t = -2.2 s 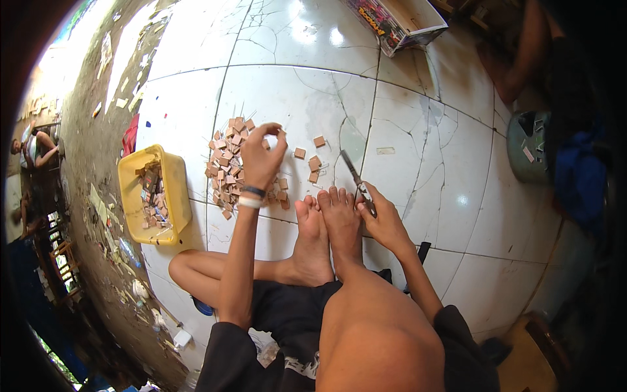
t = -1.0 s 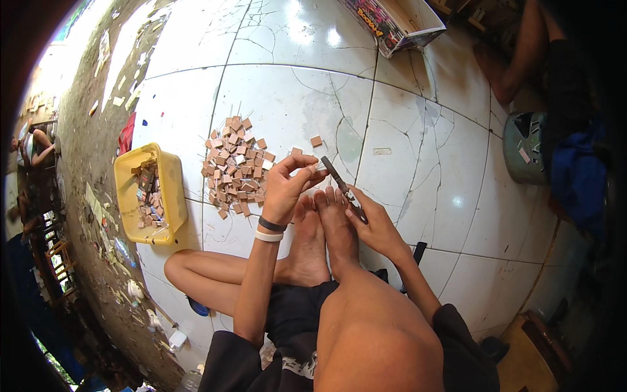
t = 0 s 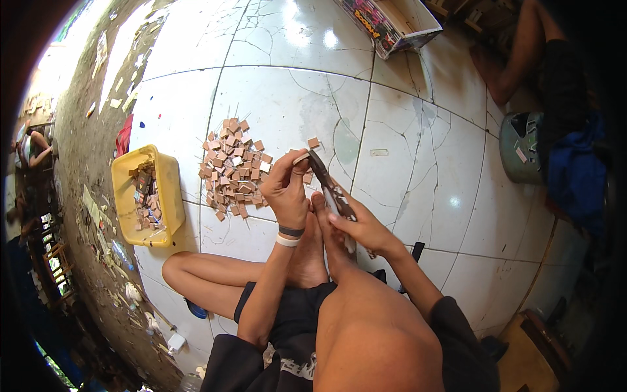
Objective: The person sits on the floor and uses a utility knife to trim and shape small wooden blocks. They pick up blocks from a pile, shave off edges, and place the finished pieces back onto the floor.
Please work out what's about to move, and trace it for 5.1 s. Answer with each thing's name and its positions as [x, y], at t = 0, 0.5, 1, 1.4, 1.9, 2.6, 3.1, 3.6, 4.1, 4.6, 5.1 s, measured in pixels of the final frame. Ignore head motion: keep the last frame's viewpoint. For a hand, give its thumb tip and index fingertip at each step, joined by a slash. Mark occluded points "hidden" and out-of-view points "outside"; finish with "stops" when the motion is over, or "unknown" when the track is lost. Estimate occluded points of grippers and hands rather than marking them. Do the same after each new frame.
metal pliers: [331, 186] [331, 176] [338, 193] [334, 192] [332, 193] [328, 192] [327, 194] [326, 195] [327, 195] [327, 196] [327, 203]
small wooden block with wire pins: [300, 158] [289, 156] [293, 169] [293, 169] [290, 170] [287, 168] [285, 170] [282, 170] [282, 170] [285, 170] [279, 178]
left hand: [302, 161]/[302, 150] [288, 158]/[290, 152] [292, 164]/[297, 168] [291, 166]/[295, 168] [288, 168]/[292, 171] [286, 168]/[288, 169] [282, 170]/[285, 170] [277, 170]/[283, 169] [279, 171]/[285, 169] [282, 171]/[288, 170] [291, 172]/[297, 163]
right hand: [328, 209]/[329, 170] [330, 196]/[333, 159] [343, 218]/[338, 180] [340, 215]/[334, 175] [338, 218]/[332, 178] [333, 213]/[327, 173] [337, 216]/[326, 178] [335, 217]/[324, 177] stops

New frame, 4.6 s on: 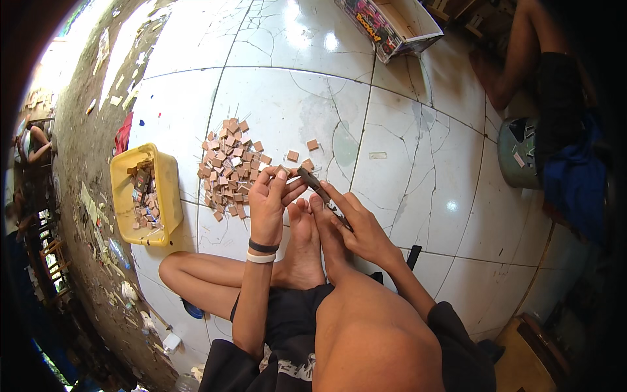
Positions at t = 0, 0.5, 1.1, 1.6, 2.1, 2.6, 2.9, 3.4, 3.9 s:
metal pliers: [325, 198] [325, 205] [324, 211] [336, 201] [335, 204] [343, 198] [365, 184] [358, 187] [350, 187]
small wooden block with wire pins: [284, 171] [278, 179] [283, 177] [300, 173] [301, 174] [312, 179] [305, 168] stops
left hand: [281, 172]/[287, 171] [291, 173]/[296, 165] [286, 180]/[298, 165] [300, 178]/[301, 169] [304, 181]/[303, 173] [311, 185]/[312, 177] [292, 169]/[288, 161] [265, 164]/[262, 157] [252, 175]/[249, 162]
right hand: [335, 219]/[324, 181] [333, 222]/[321, 184] [330, 238]/[320, 199] [337, 227]/[334, 186] [336, 232]/[332, 195] [344, 218]/[352, 216] [356, 202]/[362, 189] [350, 206]/[354, 195] [345, 209]/[351, 196]

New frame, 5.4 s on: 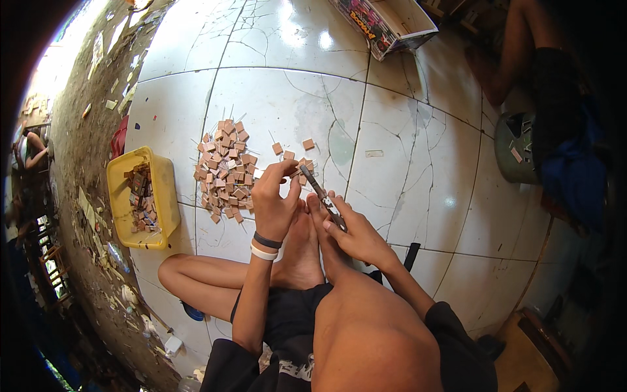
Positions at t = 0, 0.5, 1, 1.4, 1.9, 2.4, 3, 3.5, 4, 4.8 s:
metal pliers: [324, 198] [323, 198] [322, 199] [322, 199] [319, 197] [318, 197] [316, 196] [317, 201] [308, 192] [321, 196]
small wooden block with wire pins: [295, 172] [291, 174] [292, 173] [291, 174] [286, 171] [284, 172] [282, 172] [279, 173] [276, 168] [283, 170]
left hand: [296, 178]/[295, 163] [291, 179]/[289, 166] [292, 177]/[292, 164] [290, 178]/[290, 165] [289, 173]/[287, 165] [287, 175]/[284, 170] [284, 174]/[281, 170] [282, 174]/[279, 165] [277, 171]/[273, 160] [275, 169]/[280, 165]
right hand: [325, 224]/[332, 193] [324, 224]/[328, 197] [323, 223]/[326, 193] [322, 225]/[329, 192] [317, 225]/[323, 192] [315, 227]/[321, 192] [314, 228]/[317, 194] [315, 232]/[316, 202] [318, 216]/[316, 182] [322, 220]/[320, 184]

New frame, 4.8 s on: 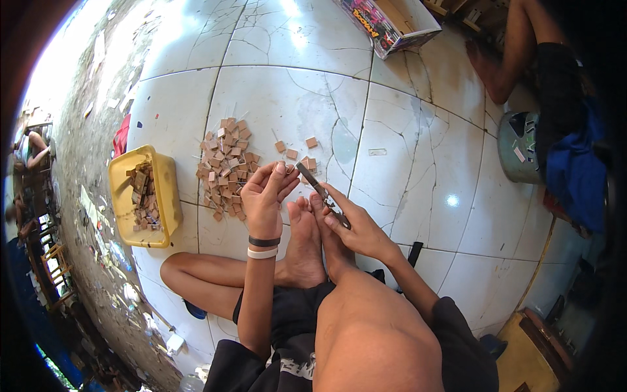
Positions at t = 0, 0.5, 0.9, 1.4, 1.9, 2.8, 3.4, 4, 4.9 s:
metal pliers: [324, 195] [325, 195] [325, 195] [324, 198] [326, 201] [326, 200] [326, 201] [333, 202] [334, 203]
small wooden block with wire pins: [286, 169] [288, 170] [287, 173] [278, 172] [289, 174] [292, 164] [288, 165] [290, 166] [305, 176]
left hand: [278, 167]/[282, 164] [281, 168]/[285, 165] [281, 169]/[285, 167] [286, 169]/[294, 160] [279, 165]/[290, 157] [283, 157]/[293, 155] [277, 164]/[286, 159] [293, 169]/[297, 158] [305, 180]/[310, 167]
right hand: [325, 218]/[323, 183] [325, 218]/[325, 182] [326, 218]/[325, 183] [326, 222]/[323, 188] [330, 226]/[316, 212] [331, 223]/[321, 223] [330, 224]/[322, 226] [335, 222]/[327, 202] [334, 227]/[327, 200]

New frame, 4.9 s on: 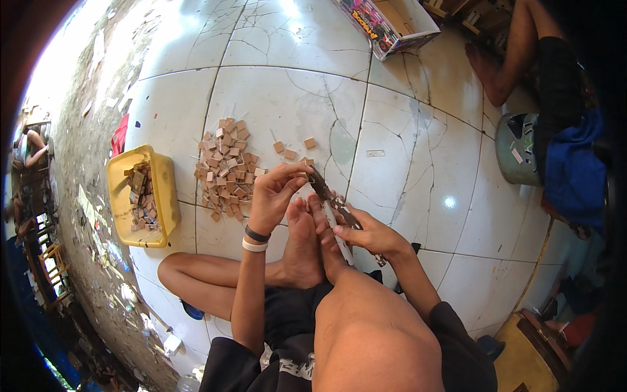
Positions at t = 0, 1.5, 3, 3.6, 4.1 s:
metal pliers: [332, 204] [365, 182] [331, 193] stops
small wooden block with wire pins: [303, 176] [300, 148] [297, 140] stops
small wooden block with wire pins: [278, 147] [278, 147] [302, 168] stops
left hand: [303, 181]/[308, 168] [289, 159]/[290, 147] [303, 169]/[300, 162] stops
right hand: [331, 228]/[325, 201] [355, 201]/[357, 192] [328, 217]/[335, 194] stops

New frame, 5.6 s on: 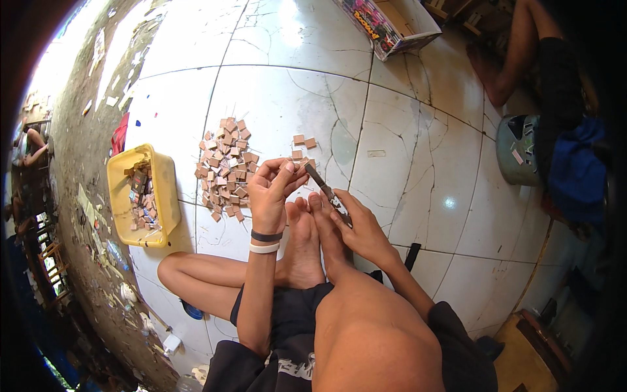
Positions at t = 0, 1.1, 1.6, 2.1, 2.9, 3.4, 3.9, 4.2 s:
metal pliers: [329, 194] [327, 201] [326, 205] [328, 208] [335, 200] [337, 202] [339, 205] [361, 186]
small wooden block with wire pins: [293, 168] [284, 172] [285, 168] [287, 171] [302, 172] [308, 175] [316, 186] [299, 164]
left hand: [290, 164]/[290, 162] [294, 171]/[300, 155] [279, 170]/[288, 162] [286, 171]/[292, 167] [305, 178]/[308, 170] [308, 180]/[313, 171] [314, 188]/[320, 181] [300, 171]/[296, 158]
right hand: [331, 214]/[333, 192] [328, 225]/[325, 203] [328, 230]/[316, 223] [331, 225]/[324, 232] [332, 225]/[325, 216] [334, 229]/[327, 223] [337, 227]/[339, 229] [352, 207]/[355, 199]

